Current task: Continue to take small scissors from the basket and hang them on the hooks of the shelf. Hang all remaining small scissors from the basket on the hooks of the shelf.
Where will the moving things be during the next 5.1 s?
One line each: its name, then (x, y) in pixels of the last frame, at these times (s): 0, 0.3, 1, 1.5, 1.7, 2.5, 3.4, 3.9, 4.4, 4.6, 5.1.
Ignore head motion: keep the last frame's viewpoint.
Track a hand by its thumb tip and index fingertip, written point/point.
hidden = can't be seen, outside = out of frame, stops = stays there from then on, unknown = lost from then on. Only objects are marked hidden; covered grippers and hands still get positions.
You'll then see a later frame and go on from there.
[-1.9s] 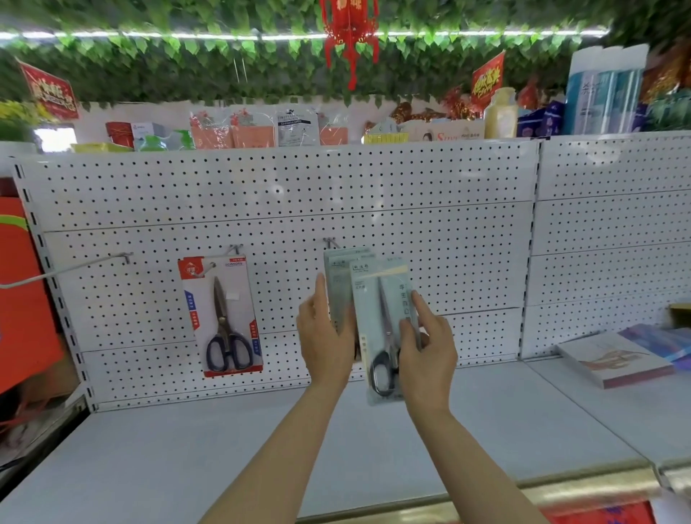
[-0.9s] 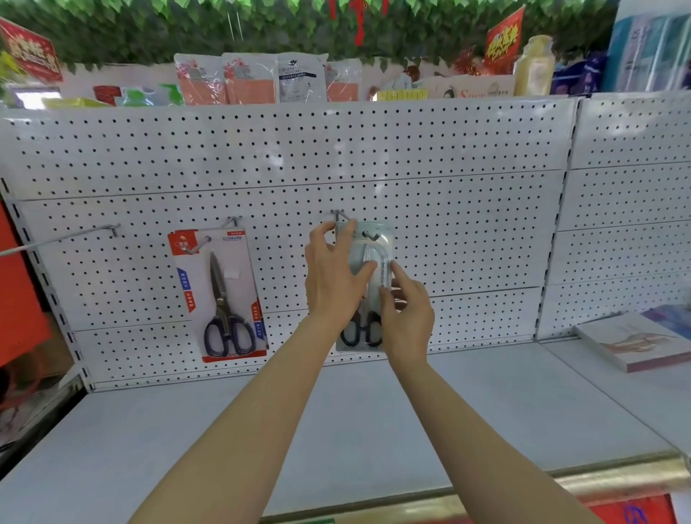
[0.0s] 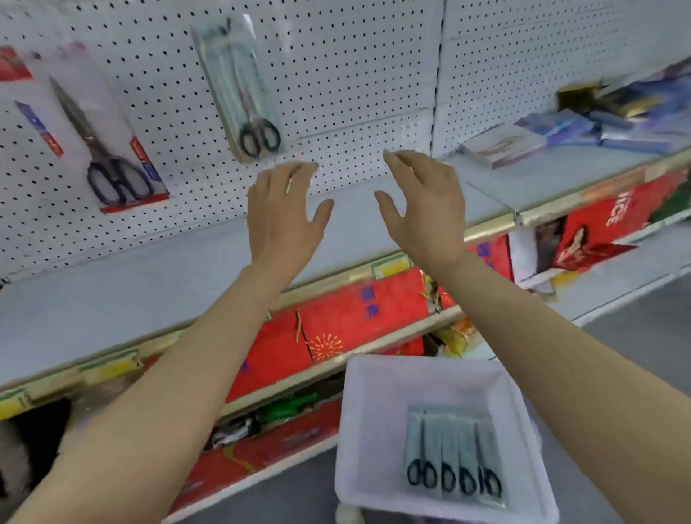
small scissors in pale green pack: (422, 448) (422, 448) (422, 448) (422, 448) (418, 444) (388, 411) (303, 206) (254, 94) (247, 94) (242, 95) hidden
small scissors in pale green pack: (446, 452) (446, 452) (446, 452) (446, 452) (449, 448) (439, 438) (384, 228) (329, 127) (311, 117) (302, 119) (250, 92)
left hand: (327, 201)/(313, 169) (398, 330)/(390, 306) (445, 461)/(405, 435) (423, 451)/(393, 437) (428, 455)/(397, 436) (394, 416)/(379, 398) (314, 215)/(266, 181) (272, 102)/(205, 53) (266, 109)/(204, 66) (262, 103)/(205, 62) (245, 50)/outside
right hand: (383, 191)/(391, 155) (447, 308)/(457, 284) (470, 482)/(477, 455) (431, 456)/(460, 439) (430, 459)/(461, 437) (433, 459)/(456, 429) (359, 243)/(412, 187) (302, 147)/(360, 69) (286, 139)/(340, 61) (279, 142)/(328, 61) (224, 117)/(276, 41)

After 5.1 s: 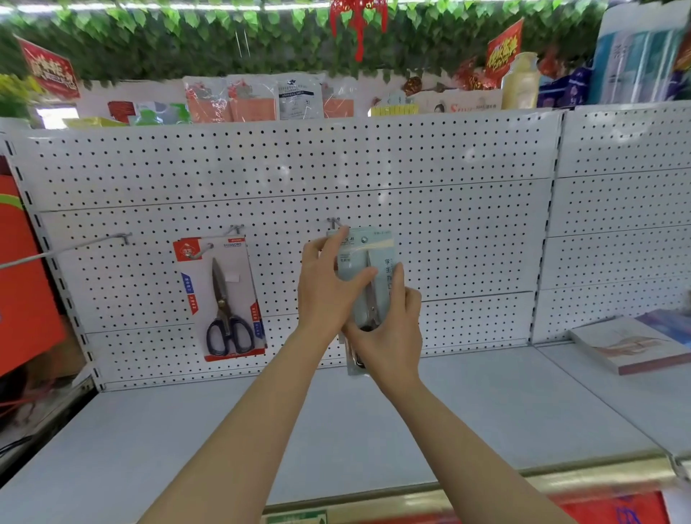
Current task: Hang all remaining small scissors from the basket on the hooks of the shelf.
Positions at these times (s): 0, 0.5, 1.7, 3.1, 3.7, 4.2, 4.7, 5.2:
small scissors in pale green pack: (368, 297) (362, 290) (346, 264) (346, 264) (346, 264) (346, 264) (346, 264) hidden
small scissors in pale green pack: outside outside outside outside outside outside (365, 327) (362, 296)
small scissors in pale green pack: outside outside outside outside outside outside (447, 386) (428, 367)
left hand: (373, 266)/(347, 225) (360, 266)/(340, 228) outside outside outside outside/(370, 476) (374, 333)/(328, 289) (377, 300)/(332, 258)
right hand: (339, 316)/(402, 261) (338, 310)/(385, 263) outside outside outside outside (444, 386)/(481, 331) (426, 365)/(460, 310)

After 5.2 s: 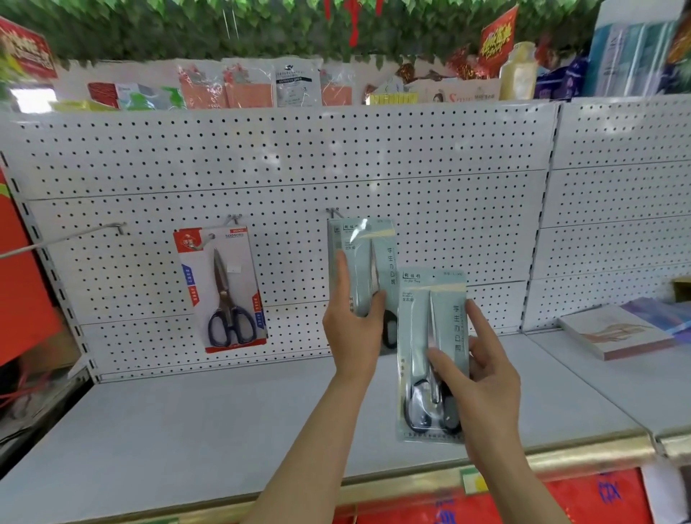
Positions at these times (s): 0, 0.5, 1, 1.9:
small scissors in pale green pack: (368, 286) (359, 272) hidden hidden
small scissors in pale green pack: (433, 354) (406, 318) (371, 285) (350, 265)
left hand: (382, 290)/(338, 248) (370, 295)/(334, 256) (370, 260)/(347, 216) (359, 260)/(338, 214)
right hand: (432, 352)/(465, 299) (404, 321)/(436, 270) (368, 286)/(396, 242) (350, 269)/(382, 235)

